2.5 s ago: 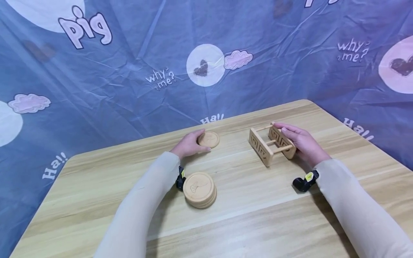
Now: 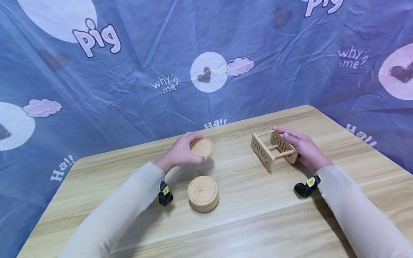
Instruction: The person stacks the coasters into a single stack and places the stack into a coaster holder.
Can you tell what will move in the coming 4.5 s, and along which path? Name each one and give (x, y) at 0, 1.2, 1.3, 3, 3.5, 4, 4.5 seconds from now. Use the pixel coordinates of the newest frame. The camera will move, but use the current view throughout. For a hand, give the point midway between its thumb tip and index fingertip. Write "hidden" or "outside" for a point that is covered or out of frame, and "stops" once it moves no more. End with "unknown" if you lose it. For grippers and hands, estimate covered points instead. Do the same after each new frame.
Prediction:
round wooden coaster: (202, 148) (199, 178) (199, 179) (202, 187) stops
left hand: (208, 149) (206, 180) (206, 182) (192, 182) (194, 192) (201, 193) (206, 195)

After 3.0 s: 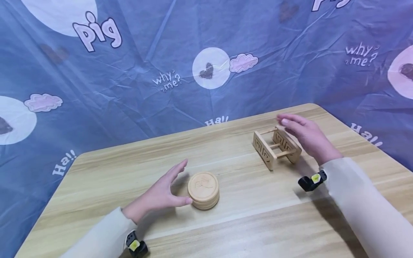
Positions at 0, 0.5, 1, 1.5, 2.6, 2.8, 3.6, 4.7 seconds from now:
round wooden coaster: (203, 186) (203, 186) (201, 186) (200, 186) (205, 183) (206, 182) (213, 179) (216, 183)
stack of round wooden coasters: (204, 192) (204, 192) (200, 190) (200, 190) (202, 188) (202, 188) (206, 183) (206, 185)
left hand: (193, 180) (195, 190) (201, 191) (207, 193) (205, 193) (205, 191) (206, 186) (213, 190)

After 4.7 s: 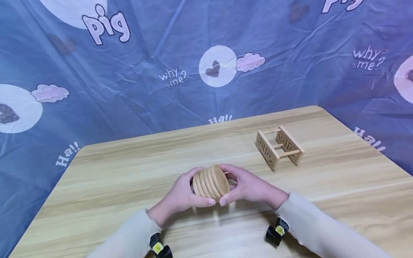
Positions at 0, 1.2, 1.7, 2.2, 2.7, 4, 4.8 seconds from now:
round wooden coaster: (220, 181) (260, 159) (279, 144) (285, 138) (289, 136) (297, 136) (292, 137)
stack of round wooden coasters: (210, 183) (249, 160) (268, 146) (274, 140) (279, 137) (287, 137) (284, 139)
left hand: (217, 187) (256, 163) (274, 151) (280, 142) (285, 140) (293, 139) (288, 143)
right hand: (219, 185) (261, 159) (279, 145) (285, 138) (288, 138) (296, 137) (289, 141)

